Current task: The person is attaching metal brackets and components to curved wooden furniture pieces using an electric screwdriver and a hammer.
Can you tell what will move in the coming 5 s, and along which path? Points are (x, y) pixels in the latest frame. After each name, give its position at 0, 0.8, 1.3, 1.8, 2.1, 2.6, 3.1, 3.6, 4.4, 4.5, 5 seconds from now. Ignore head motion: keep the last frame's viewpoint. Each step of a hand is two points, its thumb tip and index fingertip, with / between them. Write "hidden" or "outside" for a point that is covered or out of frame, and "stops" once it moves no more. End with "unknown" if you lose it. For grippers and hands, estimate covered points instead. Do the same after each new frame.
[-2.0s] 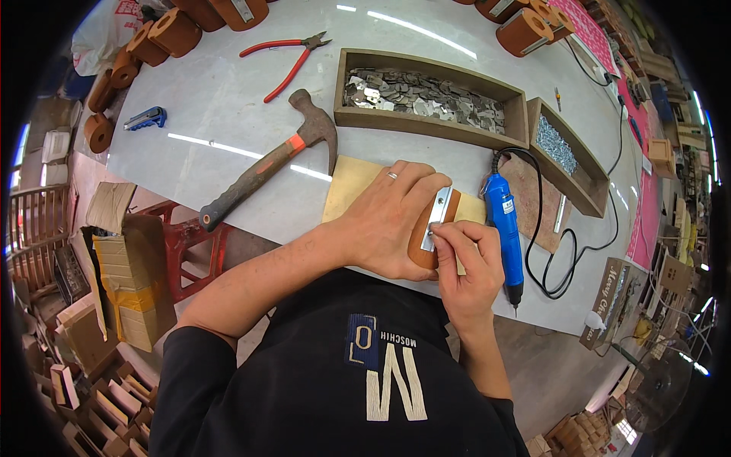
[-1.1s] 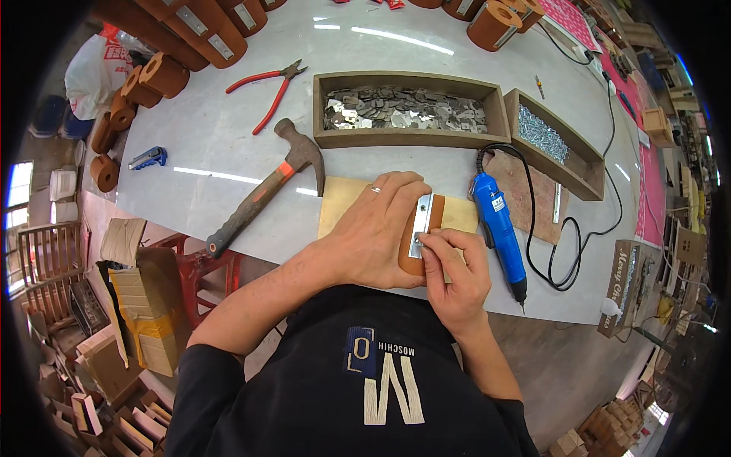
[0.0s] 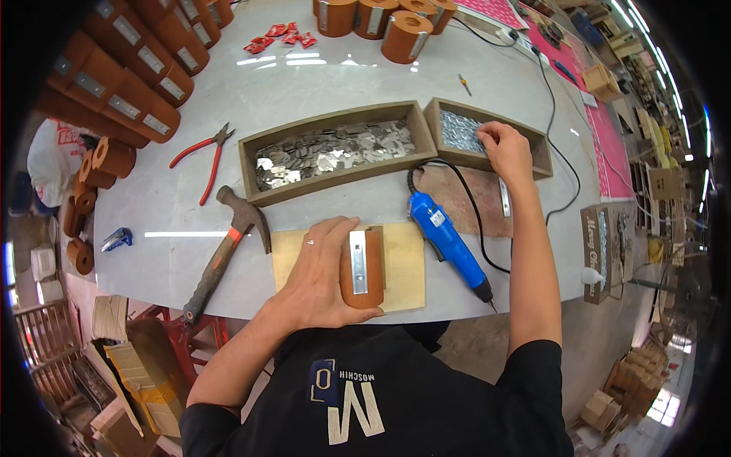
blue electric screwdriver: (449, 243) (449, 243) (449, 243) (449, 243) (449, 243) (561, 256) (562, 265) (578, 354) (553, 387) (559, 389) (571, 302)
thin dark drill bit: (493, 307) (493, 307) (493, 307) (493, 307) (488, 314) (475, 328) (436, 311) (434, 321) (453, 255) (455, 248) (462, 216)
left hand: (374, 309)/(359, 225) (370, 307)/(353, 226) (365, 318)/(329, 209) (403, 326)/(421, 308) (387, 319)/(400, 329) (426, 335)/(430, 321) (447, 325)/(449, 302) (429, 330)/(435, 314) (426, 331)/(425, 316) (426, 330)/(427, 317) (450, 220)/(441, 209)
right hand: (481, 133)/(483, 130) (601, 233)/(602, 233) (618, 229)/(622, 232) (402, 341)/(406, 323) (426, 287)/(450, 246) (558, 245)/(544, 224) (598, 245)/(576, 224) (490, 379)/(493, 326) (452, 391)/(472, 352) (459, 390)/(482, 354) (527, 278)/(534, 261)

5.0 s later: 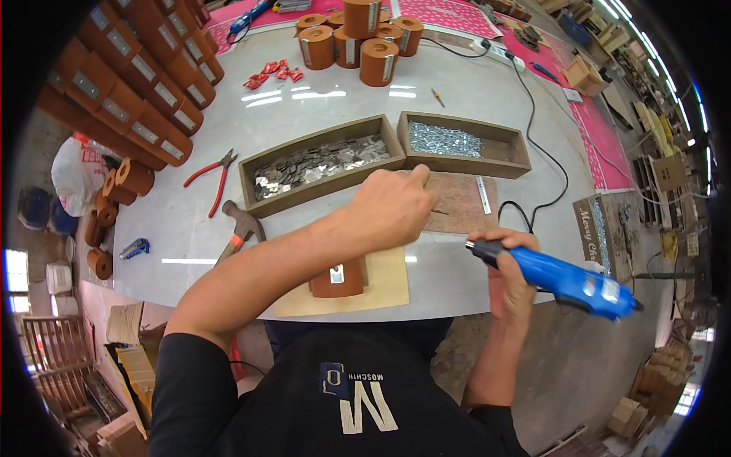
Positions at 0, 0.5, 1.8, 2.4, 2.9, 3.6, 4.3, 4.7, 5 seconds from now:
blue electric screwdriver: (553, 278) (520, 275) (527, 283) (522, 274) (523, 281) (515, 299) (522, 297) (527, 276) (510, 293)
thin dark drill bit: (440, 213) (428, 198) stops
screwdriver bit with gold collar: (437, 97) hidden (408, 289) (412, 283) (403, 291) (420, 305) (400, 320) (398, 303) (382, 317)
left hand: (426, 215)/(417, 206) (435, 105)/(435, 104) (391, 292)/(391, 287) (395, 289)/(387, 291) (395, 297)/(380, 295) (406, 303)/(393, 306) (395, 321)/(396, 316) (354, 317)/(376, 283) (354, 319)/(368, 290)
right hand: (502, 258)/(510, 243) (474, 238)/(486, 232) (514, 277)/(508, 261) (535, 270)/(518, 255) (534, 282)/(515, 268) (520, 319)/(507, 291) (579, 305)/(565, 221) (598, 295)/(566, 190) (601, 296)/(563, 234)

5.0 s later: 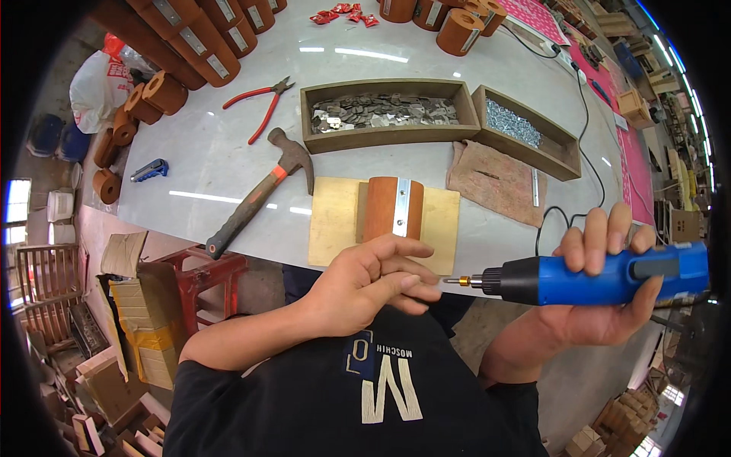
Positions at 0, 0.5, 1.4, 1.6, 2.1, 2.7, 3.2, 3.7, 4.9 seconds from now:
blue electric screwdriver: (594, 278) (581, 247) (567, 234) (570, 237) (550, 261) (570, 261) (582, 239) (536, 172) (519, 168)
screwdriver bit with gold collar: (459, 281) (436, 263) (430, 266) (430, 270) (431, 300) (442, 290) (448, 239) (406, 187) (382, 183)
small silver screw: hidden (422, 266) hidden hidden hidden hidden (438, 243) (412, 199) (409, 198)
left hand: (411, 280)/(426, 252) (414, 269)/(433, 227) (425, 280)/(423, 260) (426, 285)/(416, 271) (425, 319)/(419, 304) (444, 304)/(453, 271) (400, 272)/(402, 167) (401, 252)/(404, 181) (400, 254)/(404, 185)
right hand: (659, 296)/(640, 238) (644, 234)/(627, 191) (620, 207)/(603, 165) (625, 213)/(608, 170) (594, 238)/(578, 207) (627, 263)/(620, 190) (644, 243)/(644, 178) (563, 158)/(566, 98) (481, 141)/(519, 98)

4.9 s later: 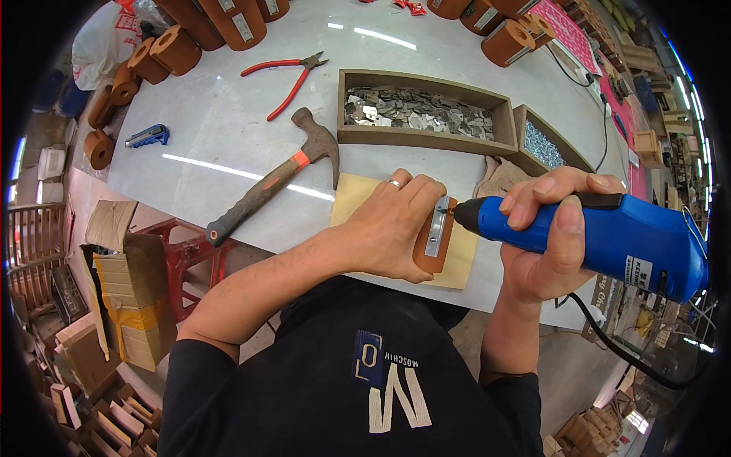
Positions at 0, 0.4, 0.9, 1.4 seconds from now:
blue electric screwdriver: (588, 236) (584, 238) (582, 225) (582, 255)
screwdriver bit with gold collar: (450, 211) (448, 211) (444, 213) (446, 245)
right hand: (565, 202)/(602, 167) (563, 204)/(597, 170) (554, 202)/(592, 154) (604, 251)/(623, 191)

